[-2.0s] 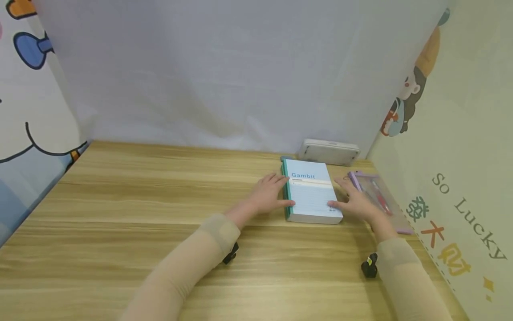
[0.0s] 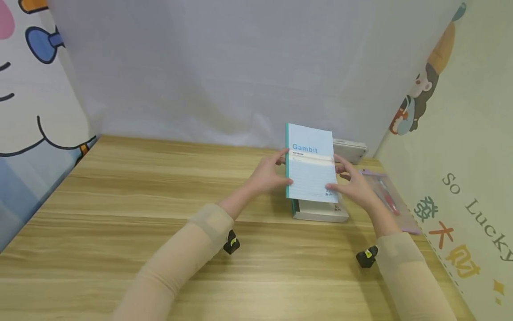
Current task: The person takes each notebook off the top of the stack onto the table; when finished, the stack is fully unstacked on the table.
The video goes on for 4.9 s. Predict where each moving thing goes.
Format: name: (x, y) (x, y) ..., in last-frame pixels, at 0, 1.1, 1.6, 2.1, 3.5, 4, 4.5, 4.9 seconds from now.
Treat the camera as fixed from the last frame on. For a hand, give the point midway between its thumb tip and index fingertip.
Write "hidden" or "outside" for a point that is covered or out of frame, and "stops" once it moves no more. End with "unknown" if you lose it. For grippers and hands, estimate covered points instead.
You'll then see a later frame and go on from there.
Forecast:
light blue Gambit notebook: (311, 161) (270, 169) (263, 181) (262, 184) stops
beige Gambit notebook: (318, 205) (318, 205) (318, 205) (318, 205) (318, 205) (318, 205) (318, 205) (318, 184)
left hand: (286, 164) (247, 173) (241, 183) (241, 188) (285, 186) (290, 183) (292, 187) (292, 187)
right hand: (322, 170) (284, 180) (277, 188) (276, 193) (320, 183) (326, 186) stops

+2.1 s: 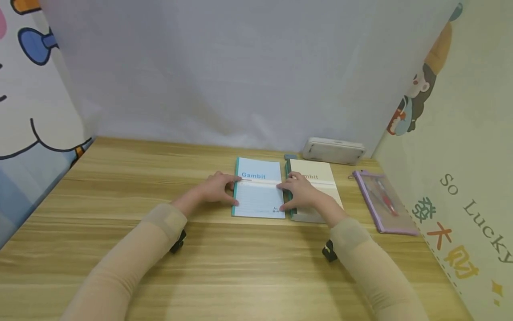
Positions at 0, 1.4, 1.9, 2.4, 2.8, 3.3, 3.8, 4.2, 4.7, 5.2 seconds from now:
beige Gambit notebook: (314, 186) (314, 186) (314, 186) (314, 186) (314, 187) (313, 186) (314, 184) (312, 183) (306, 173) (290, 161)
left hand: (239, 190) (283, 187) (288, 185) (290, 188) (290, 189) (292, 186) (293, 187) (291, 184) (283, 175) (264, 165)
right hand: (274, 195) (318, 185) (324, 187) (324, 187) (325, 188) (325, 187) (323, 185) (322, 185) (317, 176) (305, 168)

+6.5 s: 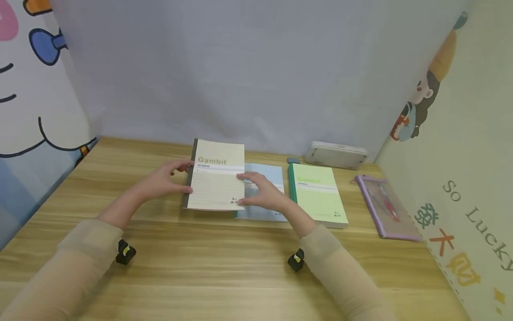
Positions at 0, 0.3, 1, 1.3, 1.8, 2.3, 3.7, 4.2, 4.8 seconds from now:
beige Gambit notebook: (216, 174) (209, 180) (206, 187) stops
left hand: (195, 175) (191, 180) (190, 187) (192, 185) (215, 174) (246, 175) (292, 194) stops
right hand: (236, 187) (227, 192) (225, 198) (227, 196) (252, 185) (294, 185) (325, 197) stops

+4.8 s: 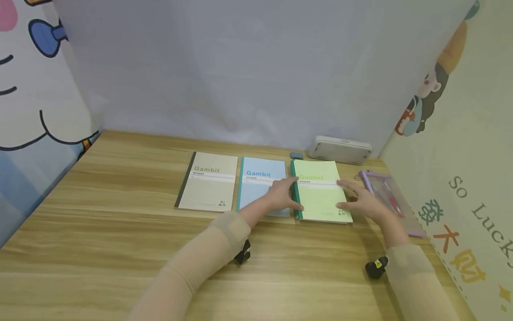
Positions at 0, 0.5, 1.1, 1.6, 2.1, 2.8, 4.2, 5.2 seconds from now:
light green Gambit notebook: (320, 188) (321, 181) (309, 161) (286, 146) (254, 142) (198, 142) (151, 169) (153, 175)
left hand: (296, 189) (293, 180) (280, 159) (258, 144) (224, 138) (177, 137) (141, 166) (142, 171)
right hand: (329, 190) (331, 181) (321, 167) (304, 157) (273, 158) (222, 167) (171, 188) (175, 189)

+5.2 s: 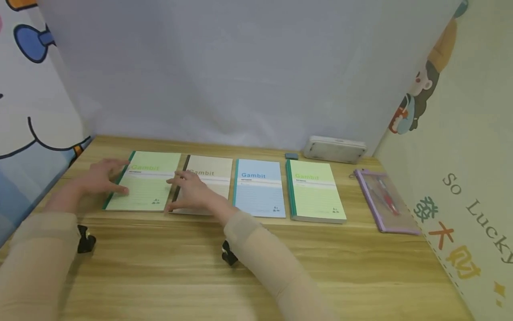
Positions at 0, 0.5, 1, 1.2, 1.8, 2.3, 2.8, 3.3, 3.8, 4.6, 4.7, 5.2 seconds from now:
light green Gambit notebook: (314, 188) (314, 188) (314, 188) (314, 188) (314, 188) (314, 188) (314, 188) (315, 188) (317, 185) (318, 178) (318, 176) (311, 164)
left hand: (135, 176) (158, 164) (196, 161) (213, 162) (263, 169) (285, 182) (292, 189) (293, 192) (293, 186) (293, 178) (291, 176) (282, 164)
right hand: (170, 193) (190, 182) (232, 169) (255, 162) (316, 168) (329, 178) (327, 188) (326, 191) (327, 189) (332, 177) (332, 175) (328, 165)

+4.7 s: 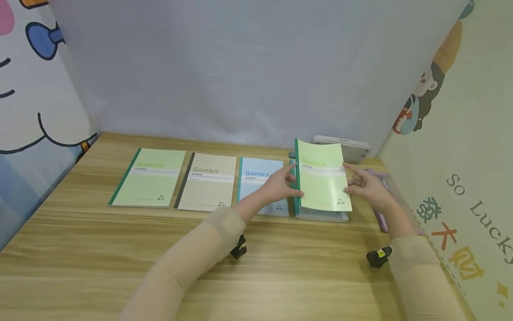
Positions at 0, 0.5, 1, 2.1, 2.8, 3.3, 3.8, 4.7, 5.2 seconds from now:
light green Gambit notebook: (322, 175) (316, 163) (309, 152) (260, 142) (208, 159) (175, 200) (148, 228) (114, 252) (114, 253)
left hand: (295, 175) (286, 163) (278, 151) (231, 142) (182, 147) (157, 170) (143, 195) (113, 221) (112, 220)
right hand: (335, 174) (332, 164) (328, 157) (284, 149) (238, 162) (203, 200) (176, 227) (146, 243) (151, 244)

